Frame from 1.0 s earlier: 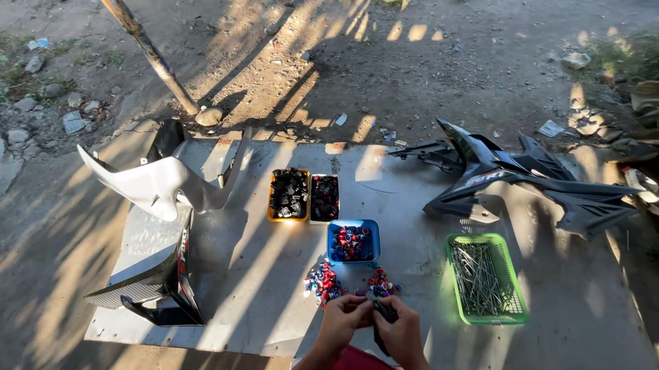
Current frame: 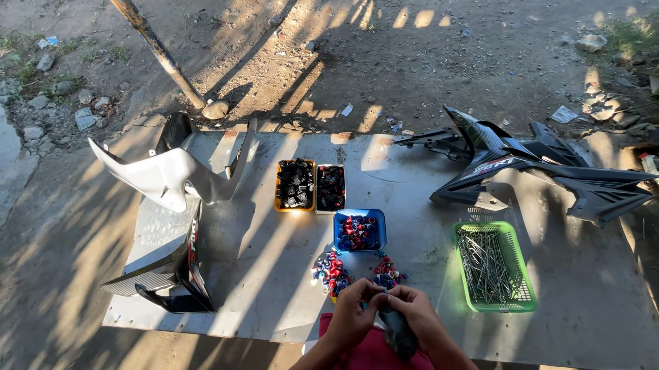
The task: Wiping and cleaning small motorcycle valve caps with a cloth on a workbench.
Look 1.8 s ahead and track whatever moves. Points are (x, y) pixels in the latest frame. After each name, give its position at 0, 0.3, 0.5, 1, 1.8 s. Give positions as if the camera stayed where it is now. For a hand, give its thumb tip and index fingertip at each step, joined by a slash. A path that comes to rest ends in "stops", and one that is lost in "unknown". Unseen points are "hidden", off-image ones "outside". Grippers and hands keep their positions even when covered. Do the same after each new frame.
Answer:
dark gray cleaning cloth: (395, 326) (385, 307) (393, 325) (381, 279) (383, 276)
left hand: (386, 301)/(384, 296) (374, 287)/(373, 298) (376, 292)/(373, 299) (370, 281)/(377, 280) (377, 276)/(380, 274)
right hand: (386, 298)/(385, 301) (382, 307)/(382, 303) (381, 299)/(381, 301) (382, 279)/(380, 274) (388, 276)/(387, 268)

